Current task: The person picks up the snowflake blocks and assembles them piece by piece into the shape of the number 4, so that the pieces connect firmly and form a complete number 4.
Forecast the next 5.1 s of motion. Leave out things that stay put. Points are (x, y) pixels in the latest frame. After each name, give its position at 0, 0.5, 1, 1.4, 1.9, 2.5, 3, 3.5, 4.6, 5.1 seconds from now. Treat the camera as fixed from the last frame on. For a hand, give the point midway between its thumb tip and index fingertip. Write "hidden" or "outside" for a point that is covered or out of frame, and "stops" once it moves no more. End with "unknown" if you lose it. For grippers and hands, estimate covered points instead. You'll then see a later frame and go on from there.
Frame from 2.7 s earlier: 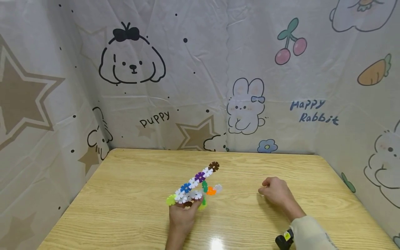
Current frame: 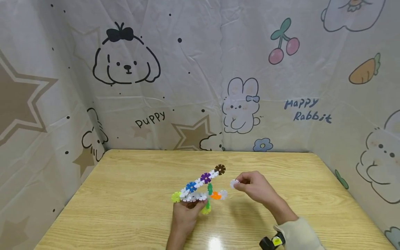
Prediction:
multicolored snowflake block assembly: (200, 190) (202, 191) (203, 191) (203, 191) (204, 191) (203, 191) (202, 192) (203, 192) (205, 191) (208, 188)
white snowflake block: (234, 184) (226, 183) (222, 183) (220, 182) (219, 182) (216, 183) (215, 184) (217, 184) (218, 183) (221, 179)
right hand: (233, 184) (225, 183) (222, 184) (222, 184) (218, 182) (215, 183) (214, 185) (214, 184) (215, 195) (218, 193)

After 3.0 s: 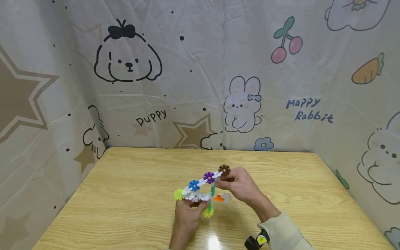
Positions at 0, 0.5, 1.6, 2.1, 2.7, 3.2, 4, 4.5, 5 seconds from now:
multicolored snowflake block assembly: (203, 190) (204, 191) (206, 189) (209, 187) (214, 190) (218, 194) (219, 195) (218, 197) (217, 200)
white snowflake block: (216, 183) (218, 183) (219, 182) (222, 178) (227, 182) (229, 186) (229, 187) (227, 189) (225, 193)
left hand: (208, 196) (209, 198) (210, 195) (208, 196) (202, 192) (205, 195) (207, 195) (206, 198) (202, 203)
right hand: (215, 184) (215, 183) (216, 194) (219, 192) (225, 196) (228, 199) (230, 203) stops

